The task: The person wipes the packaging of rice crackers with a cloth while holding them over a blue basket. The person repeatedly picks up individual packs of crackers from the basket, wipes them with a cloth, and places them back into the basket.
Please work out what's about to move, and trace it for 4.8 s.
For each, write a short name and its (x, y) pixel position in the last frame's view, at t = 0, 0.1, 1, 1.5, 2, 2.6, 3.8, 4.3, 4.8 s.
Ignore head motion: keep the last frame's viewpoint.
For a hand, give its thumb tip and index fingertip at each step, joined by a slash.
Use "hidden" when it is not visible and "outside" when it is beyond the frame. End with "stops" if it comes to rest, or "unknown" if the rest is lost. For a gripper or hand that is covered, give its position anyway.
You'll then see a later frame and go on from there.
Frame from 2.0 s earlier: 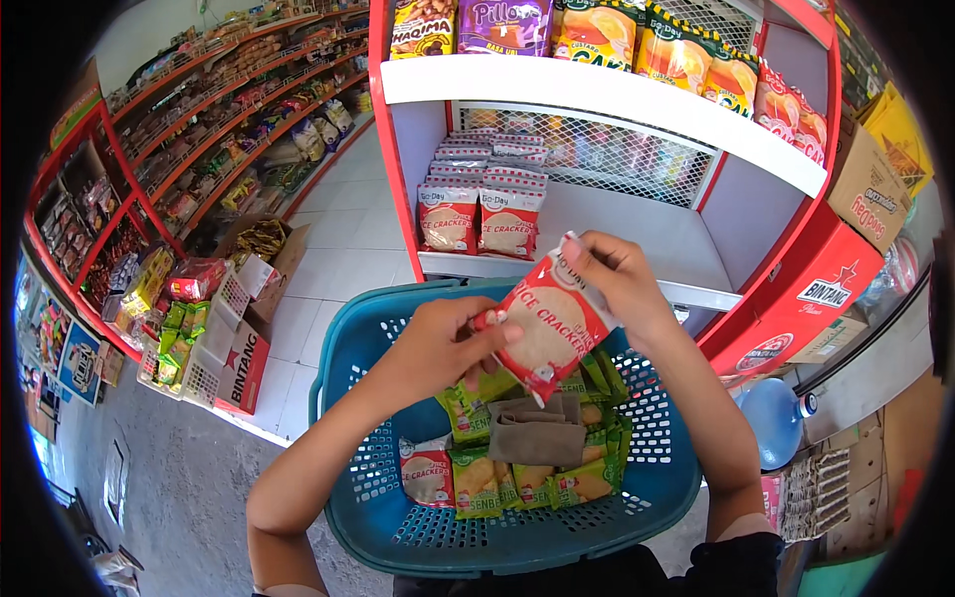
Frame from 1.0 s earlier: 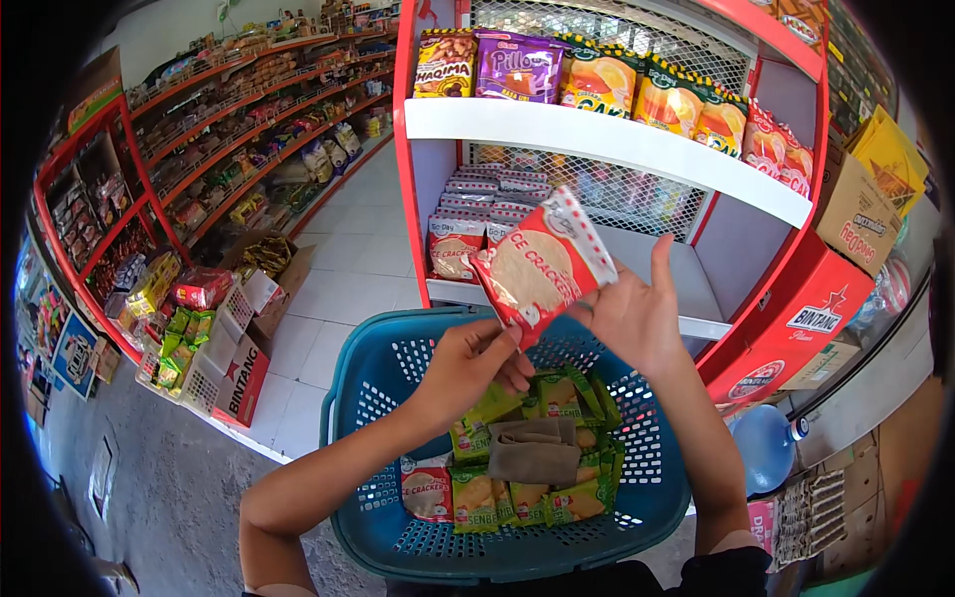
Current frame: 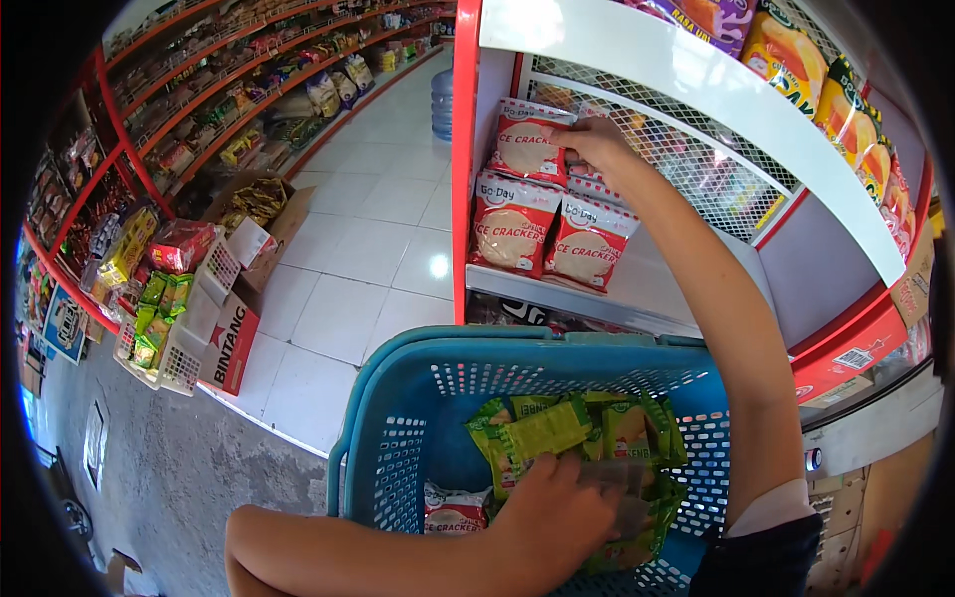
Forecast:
red and white rice cracker pack: (455, 513) (455, 513) (455, 513) (461, 531) (582, 472) (590, 486) (618, 352) (636, 402) (624, 361)
grey-brown cloth: (619, 496) (619, 496) (580, 494) (667, 444) (643, 499) (644, 504) (704, 431) (690, 449) (720, 429)
left hand: (589, 540)/(597, 495) (597, 539)/(592, 502) (453, 515)/(464, 476) (476, 519)/(460, 494) (598, 419)/(574, 420) (624, 406)/(585, 410) (590, 340)/(599, 339) (625, 413)/(604, 411) (562, 369)/(569, 380)
right hand: (539, 133)/(557, 139) (539, 138)/(560, 140) (587, 513)/(583, 452) (651, 459)/(654, 382) (639, 526)/(612, 459) (650, 525)/(626, 473) (692, 400)/(731, 338) (701, 400)/(735, 360) (718, 399)/(760, 363)

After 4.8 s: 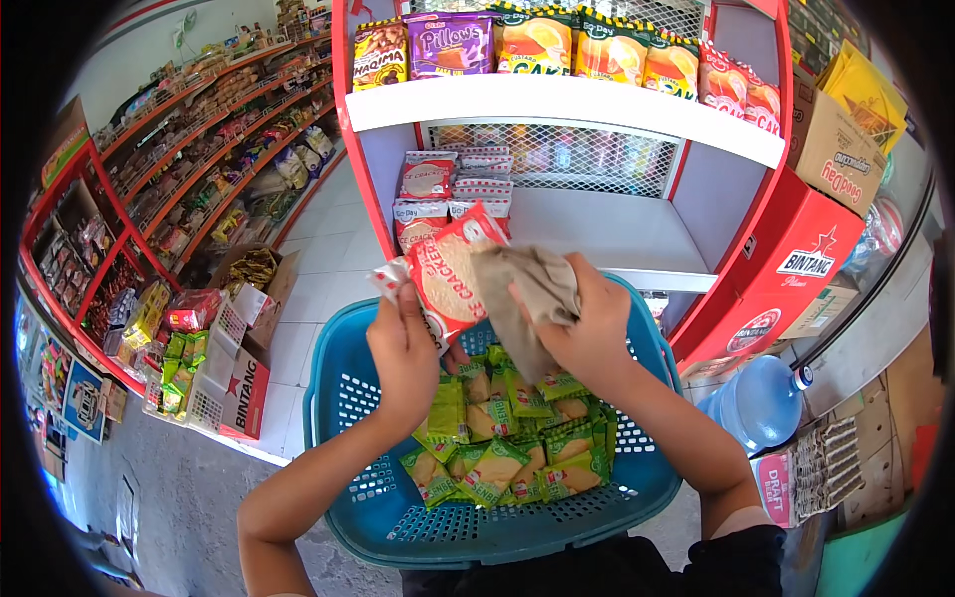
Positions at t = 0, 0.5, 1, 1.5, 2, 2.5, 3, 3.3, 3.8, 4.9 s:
red and white rice cracker pack: (449, 275) (464, 273) (467, 271) (476, 309) (465, 282) (467, 261) (462, 263) (475, 325) (436, 244) (461, 312)
grey-brown cloth: (525, 298) (499, 321) (473, 336) (505, 292) (553, 305) (536, 305) (500, 356) (511, 313) (557, 282) (508, 303)
left hand: (404, 282)/(427, 298) (412, 283)/(433, 291) (419, 293)/(439, 305) (468, 319)/(469, 318) (414, 270)/(436, 280) (454, 313)/(369, 274) (451, 293)/(442, 262) (493, 326)/(483, 302) (410, 276)/(412, 263) (494, 331)/(484, 292)
right hand: (540, 289)/(559, 251) (518, 320)/(532, 292) (505, 316)/(510, 314) (510, 277)/(530, 250) (561, 252)/(523, 247) (534, 276)/(530, 262) (498, 347)/(502, 302) (517, 297)/(540, 256) (569, 230)/(534, 229) (521, 270)/(534, 242)

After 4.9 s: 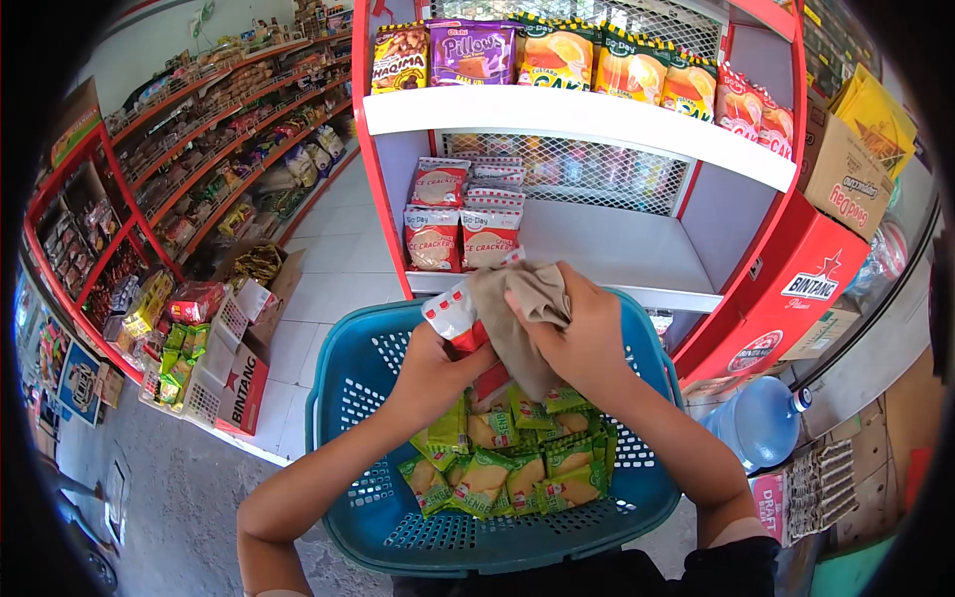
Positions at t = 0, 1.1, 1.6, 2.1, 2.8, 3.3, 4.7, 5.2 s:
red and white rice cracker pack: (472, 322) (476, 343) (471, 303) (483, 326) (436, 289) (453, 324) (469, 345) (521, 181)
grey-brown cloth: (519, 316) (545, 334) (536, 288) (578, 263) (545, 447) (517, 451) stops
left hand: (504, 343)/(495, 304) (455, 302)/(478, 296) (452, 301)/(450, 278) (457, 311)/(458, 278) (368, 268)/(404, 273) (386, 282)/(424, 283) (437, 289)/(447, 298) (466, 337)/(448, 294)
right hand: (533, 283)/(547, 257) (532, 301)/(529, 281) (549, 288)/(568, 251) (570, 260)/(589, 249) (532, 422)/(527, 382) (508, 348)/(483, 324) (492, 332)/(491, 304) (540, 159)/(543, 174)

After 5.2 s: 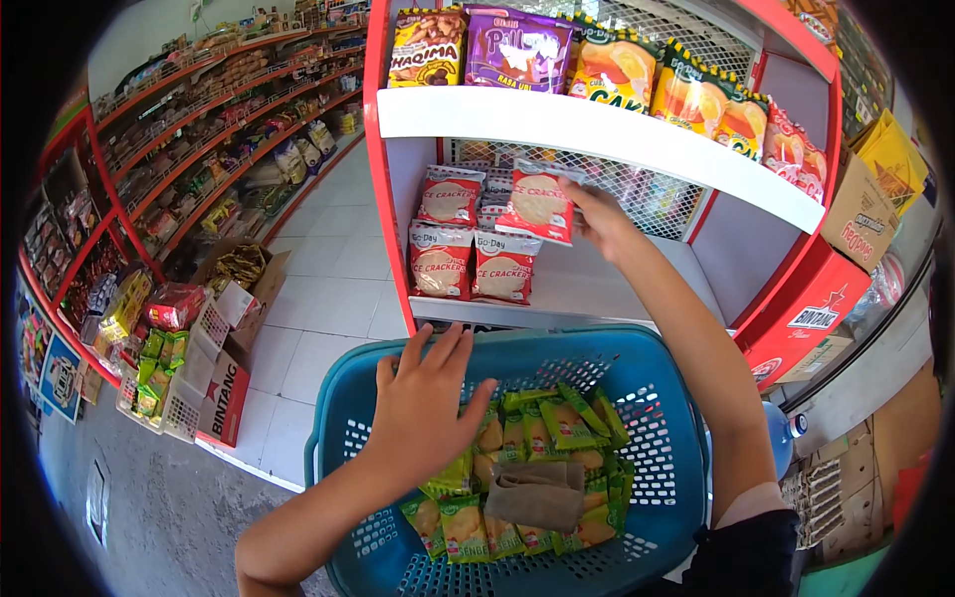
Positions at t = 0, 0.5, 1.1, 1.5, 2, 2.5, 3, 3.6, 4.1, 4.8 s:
red and white rice cracker pack: (540, 203) (506, 203) stops
blue plastic basket: (510, 470) (510, 470) (510, 470) (510, 470) (483, 482) (476, 485) (483, 493) (480, 470) (474, 494) (472, 486)
left hand: (485, 387)/(463, 335) (488, 388)/(463, 329) (487, 384)/(462, 325) (493, 385)/(467, 330) (435, 372)/(433, 338) (423, 377)/(426, 347) (404, 386)/(406, 357) (443, 381)/(420, 356) (447, 375)/(430, 345) (412, 360)/(394, 324)
right hand: (561, 179)/(560, 194) (518, 184)/(528, 194) (485, 158)/(493, 146) (440, 163)/(442, 162) (643, 222)/(632, 219) (630, 549)/(623, 548) (614, 526)/(608, 525) (621, 506)/(615, 505) (626, 490)/(620, 489) (628, 504)/(623, 504)

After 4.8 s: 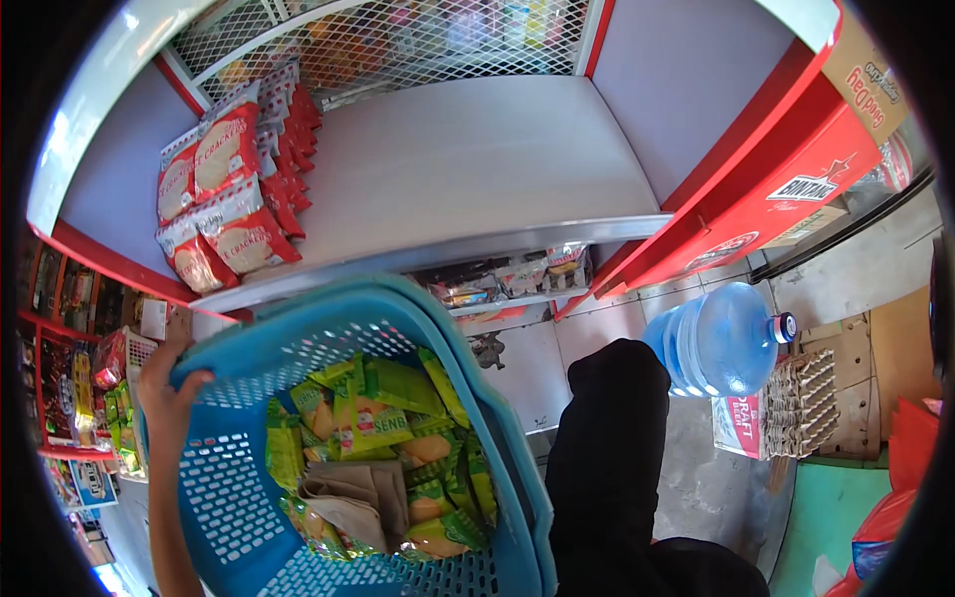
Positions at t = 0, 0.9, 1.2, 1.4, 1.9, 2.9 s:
grey-brown cloth: (355, 503) (355, 503) (355, 503) (355, 503) (355, 503) (525, 464)
blue plastic basket: (355, 455) (334, 394) (354, 419) (362, 427) (549, 427) (496, 452)
left hand: (208, 374)/(183, 342) (241, 302)/(214, 270) (277, 297)/(248, 269) (284, 306)/(255, 277) (510, 315)/(481, 263) (324, 393)/(309, 357)
right hand: (578, 416)/(573, 414) (666, 417)/(663, 409) (595, 417)/(598, 387) (558, 413)/(562, 372) (746, 416)/(738, 390) (548, 509)/(534, 432)

